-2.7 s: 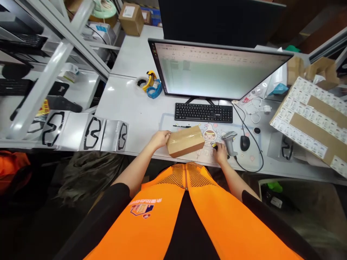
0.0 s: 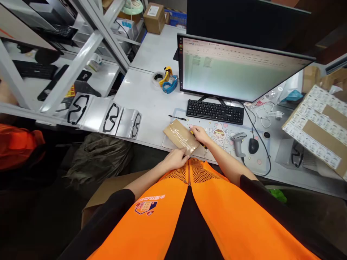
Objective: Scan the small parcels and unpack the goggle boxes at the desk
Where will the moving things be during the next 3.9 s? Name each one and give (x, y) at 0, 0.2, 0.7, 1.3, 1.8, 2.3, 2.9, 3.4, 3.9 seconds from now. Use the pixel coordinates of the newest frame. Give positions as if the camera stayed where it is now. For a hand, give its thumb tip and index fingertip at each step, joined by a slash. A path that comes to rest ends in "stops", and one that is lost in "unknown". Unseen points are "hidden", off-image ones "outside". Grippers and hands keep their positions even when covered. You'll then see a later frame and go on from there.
small taped brown cardboard parcel: (181, 137) (185, 143) (189, 143) (188, 144) (188, 142) (187, 145) (188, 142) stops
yellow and black utility knife: (197, 136) (198, 132) (210, 155) (221, 152) (195, 142) (233, 154) (192, 145) (240, 160) (219, 145)
left hand: (190, 157)/(189, 153) (196, 154)/(201, 149) (179, 129)/(179, 133) (177, 134)/(178, 132) (177, 148)/(172, 133) (177, 148)/(172, 133) (176, 148)/(172, 133) (177, 148)/(172, 131) (188, 141)/(193, 137)
right hand: (189, 125)/(191, 133) (192, 115)/(194, 123) (205, 140)/(204, 144) (213, 145)/(212, 146) (174, 142)/(171, 138) (228, 152)/(227, 152) (171, 142)/(169, 137) (212, 149)/(214, 144) (210, 140)/(210, 138)

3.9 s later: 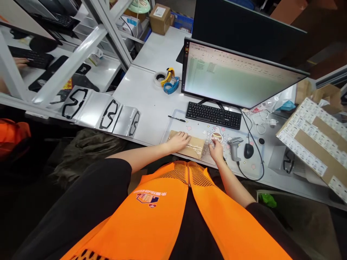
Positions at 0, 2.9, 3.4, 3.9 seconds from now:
yellow and black utility knife: (216, 148) (223, 157) stops
right hand: (208, 142)/(208, 141) outside unknown

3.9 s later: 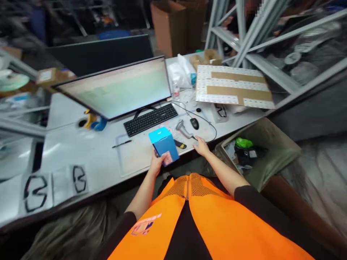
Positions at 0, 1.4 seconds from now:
blue goggle box: (164, 145) (126, 158)
left hand: (167, 150)/(162, 146) (129, 156)/(117, 163)
right hand: (192, 144)/(193, 136) (184, 138)/(188, 131)

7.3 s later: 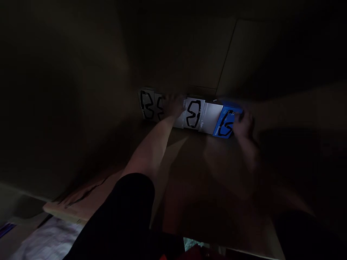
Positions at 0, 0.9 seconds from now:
blue goggle box: (228, 122) (248, 120)
left hand: (183, 110)/(182, 95) (190, 109)/(185, 101)
right hand: (237, 113)/(239, 108) (221, 117)/(226, 104)

